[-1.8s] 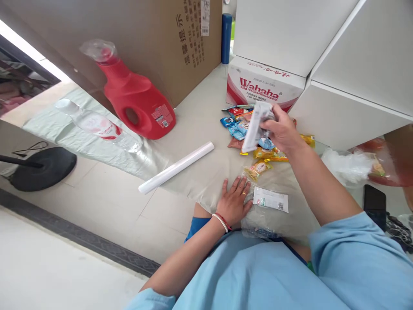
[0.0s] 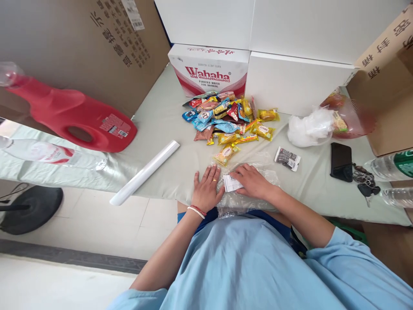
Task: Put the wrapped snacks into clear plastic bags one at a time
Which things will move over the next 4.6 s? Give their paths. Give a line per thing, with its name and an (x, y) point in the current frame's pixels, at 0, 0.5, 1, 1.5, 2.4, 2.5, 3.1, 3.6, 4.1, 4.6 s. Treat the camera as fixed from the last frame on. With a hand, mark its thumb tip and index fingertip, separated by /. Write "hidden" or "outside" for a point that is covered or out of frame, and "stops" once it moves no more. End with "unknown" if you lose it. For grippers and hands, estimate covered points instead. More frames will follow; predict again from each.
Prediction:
white snack packet: (237, 182) (256, 169) (242, 178) (242, 179) (247, 187) (247, 187) (247, 187) (247, 188) (243, 185) (247, 182)
clear plastic bag: (247, 197) (247, 197) (247, 197) (247, 197) (244, 189) (244, 189) (242, 181) (237, 182) (245, 186) (251, 184)
left hand: (223, 186)/(220, 168) (229, 191)/(222, 169) (229, 194)/(223, 171) (228, 200)/(223, 176) (214, 212)/(217, 213) (210, 209)/(214, 209) (203, 185)/(206, 179) (234, 191)/(238, 184) (216, 183)/(213, 178) (250, 191)/(250, 186)
right hand: (236, 191)/(230, 175) (256, 177)/(249, 162) (243, 187)/(236, 171) (240, 188)/(234, 173) (279, 213)/(274, 213) (280, 210)/(276, 211) (257, 162)/(255, 153) (242, 181)/(233, 177) (248, 197)/(234, 192) (253, 200)/(246, 201)

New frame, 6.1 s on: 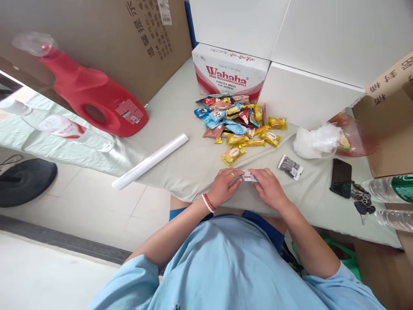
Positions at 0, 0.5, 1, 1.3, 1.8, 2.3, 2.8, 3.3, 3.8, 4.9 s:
white snack packet: (248, 177) (394, 140) (347, 140) (350, 141) stops
clear plastic bag: (248, 177) (391, 140) (346, 140) (348, 140) hidden hidden hidden hidden hidden hidden
clear plastic bag: hidden hidden hidden hidden (334, 137) (350, 145) (245, 184) (254, 189) (252, 186) (245, 180)
left hand: (239, 179)/(245, 173) (223, 186)/(228, 181) (223, 184)/(228, 179) (223, 185)/(229, 180) (223, 187)/(229, 181) (224, 185)/(228, 182) (238, 183)/(234, 185) (240, 189)/(241, 189) (244, 188)/(240, 189) (211, 169)/(209, 173)
right hand: (254, 181)/(247, 171) (407, 132)/(392, 132) (353, 131)/(354, 131) (369, 138)/(363, 133) (346, 134)/(343, 127) (345, 145)/(344, 139) (256, 184)/(258, 185) (271, 183)/(269, 181) (263, 183)/(262, 173) (278, 188)/(278, 186)

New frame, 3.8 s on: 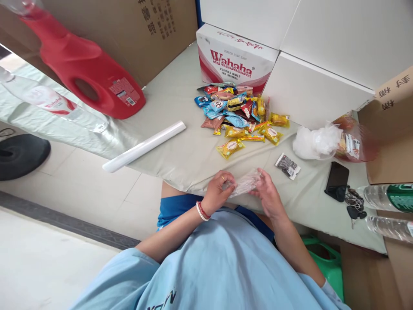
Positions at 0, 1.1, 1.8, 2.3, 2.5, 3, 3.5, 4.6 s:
clear plastic bag: (246, 183) (233, 175) (258, 171) (258, 187) (250, 184) (240, 172) (239, 174) (249, 180)
left hand: (237, 184)/(234, 184) (205, 161)/(203, 165) (242, 153)/(240, 157) (258, 182)/(251, 177) (243, 166)/(240, 170) (215, 168)/(212, 171) (221, 179)/(228, 176) (215, 186)/(224, 186)
right hand: (257, 180)/(258, 170) (272, 187)/(272, 184) (280, 181)/(275, 166) (261, 172)/(252, 170) (265, 170)/(256, 170) (268, 176)/(268, 177) (252, 189)/(247, 187) (223, 196)/(217, 184)

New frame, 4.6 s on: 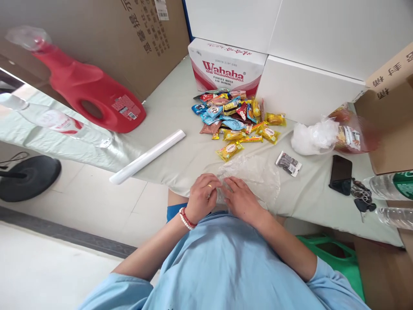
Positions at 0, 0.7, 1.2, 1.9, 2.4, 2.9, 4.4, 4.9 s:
brown snack packet: hidden hidden hidden (240, 163) (239, 180) (239, 181) (239, 179) (236, 174)
clear plastic bag: (248, 179) (244, 181) (232, 186) stops
left hand: (217, 188)/(226, 188) (228, 180)/(230, 169) (229, 180)/(229, 166) (227, 176)/(220, 162) (219, 175)/(220, 162) stops
right hand: (226, 198)/(219, 186) (244, 221)/(237, 213) (249, 125)/(249, 123) (252, 167)/(248, 163) (249, 187)/(244, 181) (251, 115)/(248, 116) (241, 186)/(238, 171) (240, 181)/(234, 167)

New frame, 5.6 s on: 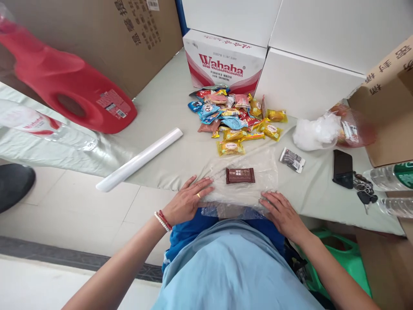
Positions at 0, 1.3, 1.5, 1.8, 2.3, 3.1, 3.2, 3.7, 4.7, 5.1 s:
brown snack packet: (240, 176) (244, 180) (244, 181) (237, 179) (238, 181) (241, 182) (240, 180) (231, 179) (368, 121) (356, 120)
clear plastic bag: (237, 185) (254, 178) (252, 177) (243, 180) (240, 184) (253, 184) (246, 180) (230, 179) (368, 121) (356, 120)
left hand: (203, 199)/(215, 191) (233, 179)/(238, 175) (233, 179)/(238, 174) (217, 172)/(222, 170) (227, 177)/(227, 179) (242, 194)/(246, 183) (243, 194)/(247, 185) (225, 185)/(230, 183) (224, 181)/(227, 179) (223, 179)/(229, 177)
right hand: (270, 213)/(259, 202) (249, 161)/(250, 153) (248, 165)/(242, 164) (247, 188)/(233, 185) (244, 196)/(236, 188) (265, 184)/(266, 185) (253, 178)/(254, 179) (232, 185)/(230, 178) (387, 118)/(385, 116) unknown

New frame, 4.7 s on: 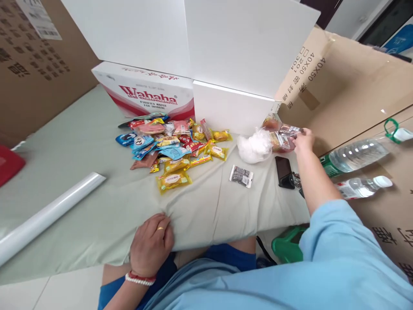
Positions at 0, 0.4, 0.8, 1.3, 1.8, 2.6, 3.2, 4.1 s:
brown snack packet: (290, 131) (282, 132) (273, 132) stops
clear plastic bag: (290, 131) (282, 132) (273, 132) stops
clear plastic bag: hidden hidden hidden (262, 141) (220, 193) (185, 229) (187, 223) (175, 255)
left hand: (168, 225)/(172, 221) (166, 223)/(172, 219) (165, 224)/(171, 220) (166, 226)/(171, 224) (162, 231)/(169, 228) (166, 240)/(169, 243) (165, 238)/(162, 230) (156, 231)/(164, 234)

